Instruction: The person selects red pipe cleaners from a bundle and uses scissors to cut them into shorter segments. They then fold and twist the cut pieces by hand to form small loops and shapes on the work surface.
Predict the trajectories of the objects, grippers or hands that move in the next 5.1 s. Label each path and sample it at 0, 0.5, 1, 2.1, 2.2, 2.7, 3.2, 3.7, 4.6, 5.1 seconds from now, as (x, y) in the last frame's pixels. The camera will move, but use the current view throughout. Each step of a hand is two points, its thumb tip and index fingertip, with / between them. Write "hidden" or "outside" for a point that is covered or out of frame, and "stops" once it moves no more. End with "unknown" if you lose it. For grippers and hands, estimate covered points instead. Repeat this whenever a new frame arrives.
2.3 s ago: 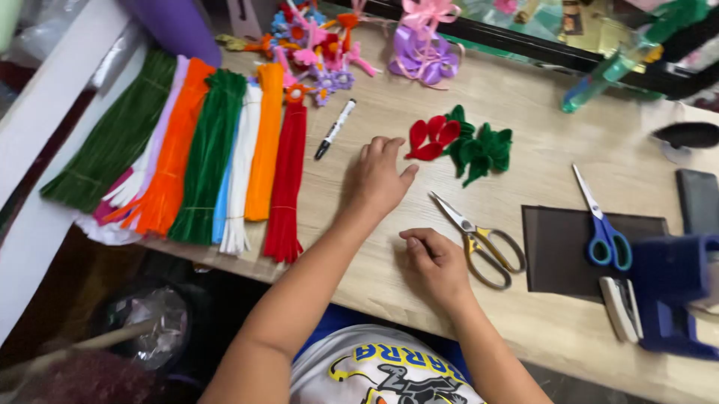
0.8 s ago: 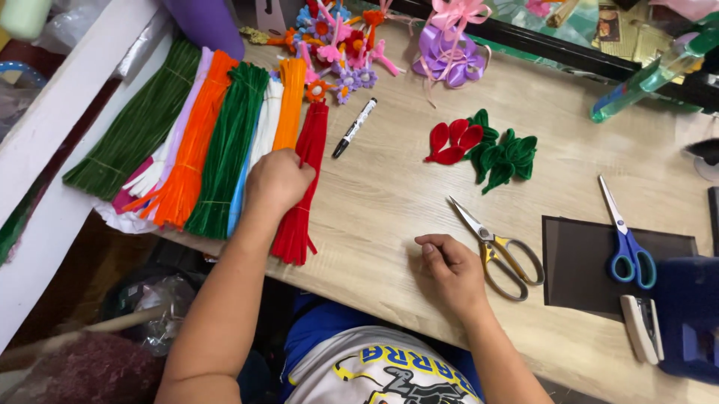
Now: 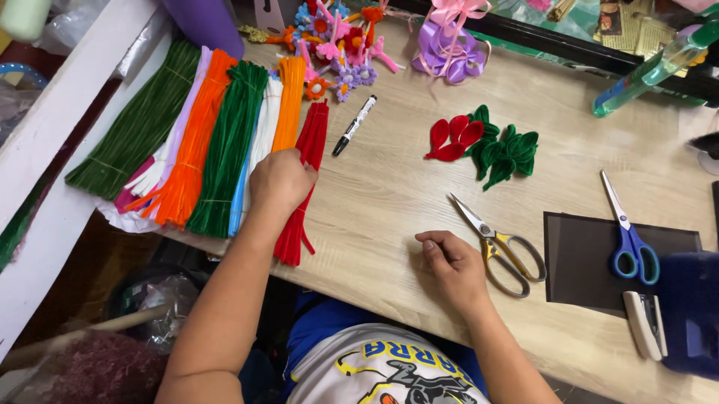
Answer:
red pipe cleaner: hidden hidden hidden hidden hidden hidden (337, 173) (365, 161) (412, 213) (425, 215)
red pipe cleaner: hidden hidden hidden hidden hidden hidden (336, 175) (376, 169) (430, 218) (436, 213)
red pipe cleaner: hidden hidden hidden hidden hidden hidden (338, 171) (371, 168) (421, 217) (429, 215)
left hand: (308, 167)/(301, 167) (311, 168)/(300, 166) (313, 168)/(301, 164) (310, 163)/(305, 165) (312, 157)/(307, 164) (317, 143)/(319, 170) (312, 143)/(318, 164) (337, 199)/(325, 199) (405, 171)/(402, 148) (413, 162)/(409, 165)
right hand: (427, 244)/(418, 239) (426, 244)/(417, 241) (427, 244)/(418, 239) (427, 243)/(418, 238) (424, 235)/(416, 230) (327, 155)/(324, 160) (330, 166)/(330, 174) (373, 144)/(372, 146) (396, 194)/(399, 189) (423, 225)/(416, 222)

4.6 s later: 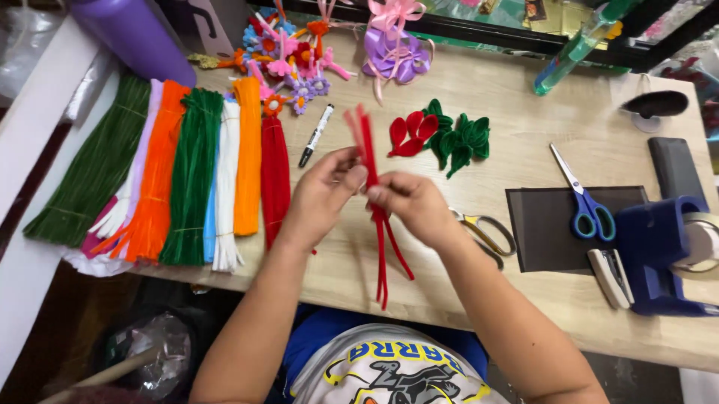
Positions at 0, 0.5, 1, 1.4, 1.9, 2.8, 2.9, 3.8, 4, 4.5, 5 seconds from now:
red pipe cleaner: (380, 211) (394, 211) (395, 211) (393, 212) (398, 206) (396, 202) (395, 205) (432, 234) (448, 272) (441, 292) (447, 292)
red pipe cleaner: (376, 209) (384, 208) (357, 209) (355, 206) (362, 205) (378, 209) stops
red pipe cleaner: (377, 211) (386, 210) (357, 211) (356, 207) (363, 206) (386, 209) stops
left hand: (365, 172)/(360, 150) (374, 162)/(371, 165) (349, 146)/(356, 146) (357, 142)/(357, 143) (355, 140)/(369, 139) (361, 149)/(356, 143) (341, 149)/(336, 144) (351, 192)/(350, 184) (397, 216)/(400, 206) (433, 228)/(436, 218) (437, 228)/(439, 221)
right hand: (362, 194)/(364, 190) (394, 221)/(387, 219) (394, 215)/(384, 221) (393, 218)/(384, 224) (398, 211)/(388, 212) (410, 226)/(401, 227) (418, 235)/(410, 236) (545, 225)/(533, 214) (480, 233)/(478, 214) (450, 232)/(449, 222) (443, 235)/(452, 224)

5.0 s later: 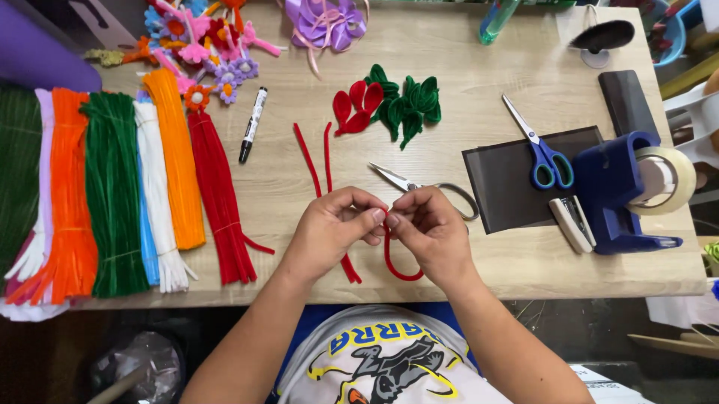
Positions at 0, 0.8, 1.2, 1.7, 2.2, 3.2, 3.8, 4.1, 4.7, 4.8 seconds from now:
yellow-handled scissors: (417, 190) (417, 190) (417, 190) (417, 190) (417, 190) (404, 206) (367, 244) (363, 239) (401, 218) (408, 213)
red pipe cleaner: (402, 277) (342, 202) (327, 199) (322, 197) (319, 202) (322, 204) (331, 196) (337, 202) (299, 162) (295, 161)
left hand: (382, 213)/(384, 204) (304, 174)/(304, 172) (291, 172)/(292, 171) (286, 176)/(288, 176) (283, 187)/(282, 183) (340, 195)/(348, 190) (349, 198)/(350, 189) (354, 203)/(357, 199) (317, 151)/(313, 156) (302, 136)/(297, 135)
right hand: (391, 218)/(399, 205) (394, 222)/(397, 204) (385, 219)/(389, 202) (387, 207)/(394, 195) (385, 210)/(388, 204) (416, 230)/(409, 222) (389, 272)/(367, 260) (391, 265)/(364, 253) (398, 243)/(408, 240) (406, 237)/(416, 234)

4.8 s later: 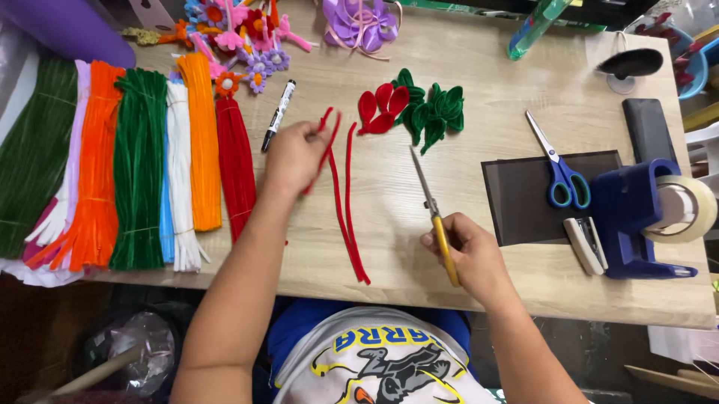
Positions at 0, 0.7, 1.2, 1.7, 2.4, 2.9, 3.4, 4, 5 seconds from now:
yellow-handled scissors: (435, 213) (443, 205) (448, 199) (451, 189) stops
red pipe cleaner: (324, 155) (285, 132) stops
red pipe cleaner: (338, 202) (319, 194) (319, 198) (322, 192) (377, 225) (418, 189) (398, 272) (401, 277) (366, 190)
left hand: (328, 132)/(324, 131) (314, 151)/(310, 139) (326, 162)/(309, 164) (319, 150)/(320, 157) (371, 234)/(373, 229) (306, 211)/(312, 198) (354, 212)/(354, 197) (379, 214)/(382, 205) (313, 165)/(316, 163)
right hand: (423, 241)/(432, 238) (442, 233)/(453, 219) (450, 225)/(467, 207) (432, 208)/(440, 196) (429, 176)/(428, 166) (523, 168)/(517, 160) (428, 200)/(439, 180) (386, 220)/(390, 212) (408, 216)/(412, 207)

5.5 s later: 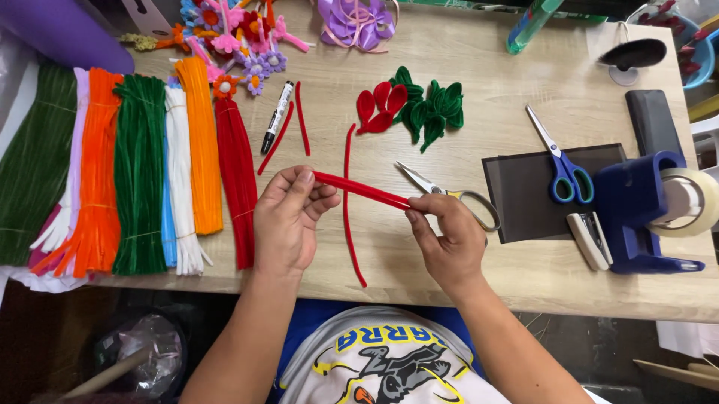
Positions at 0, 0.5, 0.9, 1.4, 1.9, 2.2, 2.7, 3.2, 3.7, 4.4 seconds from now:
yellow-handled scissors: (439, 193) (439, 193) (441, 199) (379, 252) (357, 243) (354, 240) (428, 211) (450, 204) (430, 195) (430, 195)
red pipe cleaner: (362, 191) (363, 233) (342, 212) (335, 201) (346, 189) (348, 190) (285, 132) (288, 148) stops
red pipe cleaner: (345, 206) (345, 206) (345, 206) (345, 206) (345, 206) (345, 206) (345, 206) (334, 207) (368, 256) (389, 228)
left hand: (306, 174)/(308, 172) (360, 237)/(356, 199) (343, 206)/(353, 202) (339, 191)/(344, 186) (348, 204)/(350, 203) (349, 200)/(351, 203) (290, 137)/(286, 130) (347, 187)/(333, 186) (371, 238)/(375, 235) (377, 249)/(379, 245)
right hand: (411, 209)/(414, 202) (397, 234)/(395, 228) (465, 224)/(473, 205) (411, 277)/(387, 258) (388, 261)/(366, 254) (384, 254)/(365, 254) (439, 235)/(450, 216) (462, 229)/(478, 212) (414, 193)/(405, 182) (448, 181)/(445, 179)

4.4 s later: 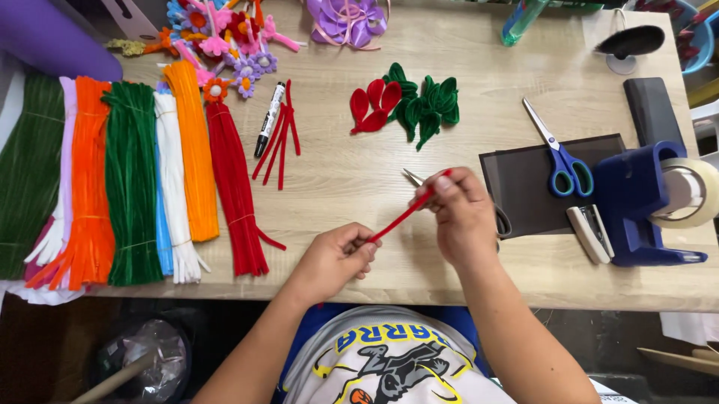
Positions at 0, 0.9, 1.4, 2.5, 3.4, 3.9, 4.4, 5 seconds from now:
yellow-handled scissors: (420, 183) (420, 183) (420, 183) (420, 183) (420, 183) (420, 183) (439, 208) (356, 260)
red pipe cleaner: (380, 235) (403, 200) (388, 317) (354, 212) (346, 204) (347, 239) (332, 226) (319, 205)
left hand: (373, 250)/(376, 246) (300, 207)/(313, 198) (371, 221)/(371, 205) (330, 169)/(332, 167) (303, 170)/(310, 171) (320, 194)/(312, 179) (350, 208)/(357, 209) (343, 187)/(347, 187)
right hand: (443, 180)/(439, 178) (542, 177)/(529, 175) (405, 215)/(407, 204) (390, 233)/(395, 211) (410, 216)/(418, 203) (403, 229)/(406, 222) (467, 228)/(476, 206) (410, 269)/(381, 258)

